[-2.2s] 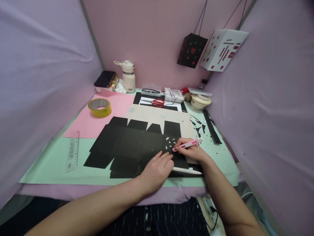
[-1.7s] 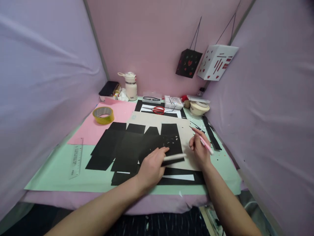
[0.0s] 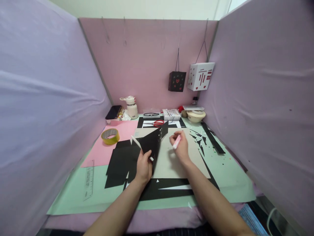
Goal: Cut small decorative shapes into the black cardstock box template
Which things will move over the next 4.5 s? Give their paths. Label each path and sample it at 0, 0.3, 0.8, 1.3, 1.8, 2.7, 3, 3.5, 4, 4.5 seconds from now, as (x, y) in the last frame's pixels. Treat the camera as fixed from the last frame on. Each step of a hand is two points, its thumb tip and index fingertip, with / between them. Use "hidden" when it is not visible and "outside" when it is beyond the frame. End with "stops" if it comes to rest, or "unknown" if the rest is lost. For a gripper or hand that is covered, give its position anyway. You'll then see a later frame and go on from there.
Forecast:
black cardstock box template: (136, 156) (136, 155) (143, 159) stops
pink craft knife: (177, 141) (201, 136) (206, 136) (184, 146) (184, 148) stops
white pen: (140, 147) (139, 148) (180, 171) stops
left hand: (151, 150)/(150, 144) (148, 149)/(147, 146) (178, 183)/(174, 172) (177, 179)/(173, 172) (177, 179)/(173, 172) (177, 179)/(174, 172) stops
right hand: (172, 138)/(175, 135) (196, 131)/(198, 129) (201, 129)/(195, 129) (177, 148)/(177, 152) (176, 149)/(177, 153) (177, 150)/(177, 154) (177, 150)/(177, 155) (178, 149)/(178, 154) (177, 150)/(177, 154) (179, 148)/(179, 153)

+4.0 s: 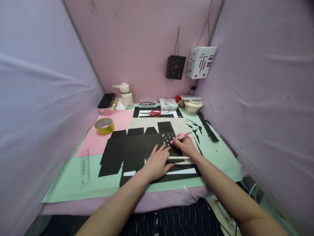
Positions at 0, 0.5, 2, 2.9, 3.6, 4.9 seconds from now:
pink craft knife: (181, 138) (182, 136) (181, 137) (181, 142) (181, 142) (175, 146)
right hand: (174, 139)/(173, 142) (175, 137)/(175, 141) (175, 139)/(174, 142) (173, 140)/(171, 136) (175, 139)/(173, 137) (171, 145)/(169, 143)

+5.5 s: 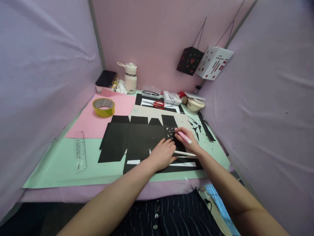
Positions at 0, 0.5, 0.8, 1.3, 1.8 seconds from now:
black cardstock box template: (139, 138) (143, 138) (145, 137) (148, 136) (150, 135)
pink craft knife: (184, 136) (187, 143) (189, 142) (197, 138) (203, 136)
white pen: (184, 153) (183, 154) (177, 145) (176, 139) (166, 126)
left hand: (177, 158)/(175, 150) (177, 157)/(175, 149) (177, 156)/(171, 142) (171, 140)/(168, 138) (170, 135)/(167, 136)
right hand: (177, 135)/(176, 133) (179, 137)/(178, 131) (180, 137)/(178, 132) (187, 133)/(184, 129) (192, 131)/(188, 131)

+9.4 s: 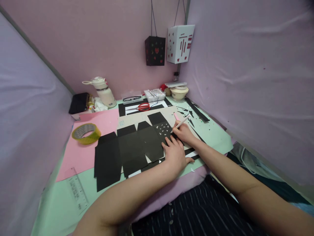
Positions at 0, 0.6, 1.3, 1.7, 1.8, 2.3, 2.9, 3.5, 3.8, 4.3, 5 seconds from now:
white pen: (181, 123) (180, 124) (180, 124) (180, 123) (181, 124) (180, 124) (180, 124) (180, 124) (180, 124) (181, 124) (194, 123)
right hand: (175, 129)/(176, 130) (174, 129)/(175, 130) (174, 129)/(175, 130) (175, 128)/(175, 129) (175, 127)/(175, 129) (175, 128)/(175, 130) (174, 130)/(175, 130) (174, 129)/(175, 130) (174, 129)/(174, 130) (174, 129)/(176, 130) (179, 124)/(180, 127)

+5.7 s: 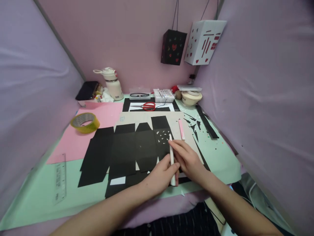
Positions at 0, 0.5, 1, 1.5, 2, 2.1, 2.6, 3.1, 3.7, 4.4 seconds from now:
black cardstock box template: (131, 150) (129, 150) (129, 151) (128, 153) (126, 154) stops
pink craft knife: (182, 129) (182, 130) (185, 133) (185, 140) (183, 142) stops
white pen: (172, 159) (185, 161) (183, 162) (185, 168) (183, 171) stops
left hand: (179, 163)/(178, 169) (179, 167)/(174, 164) (177, 170)/(172, 163) (179, 178)/(173, 171) (176, 181)/(173, 172) stops
right hand: (179, 153)/(170, 142) (184, 127)/(181, 127) (179, 135)/(177, 134) (174, 140)/(176, 142) (173, 142)/(175, 145) stops

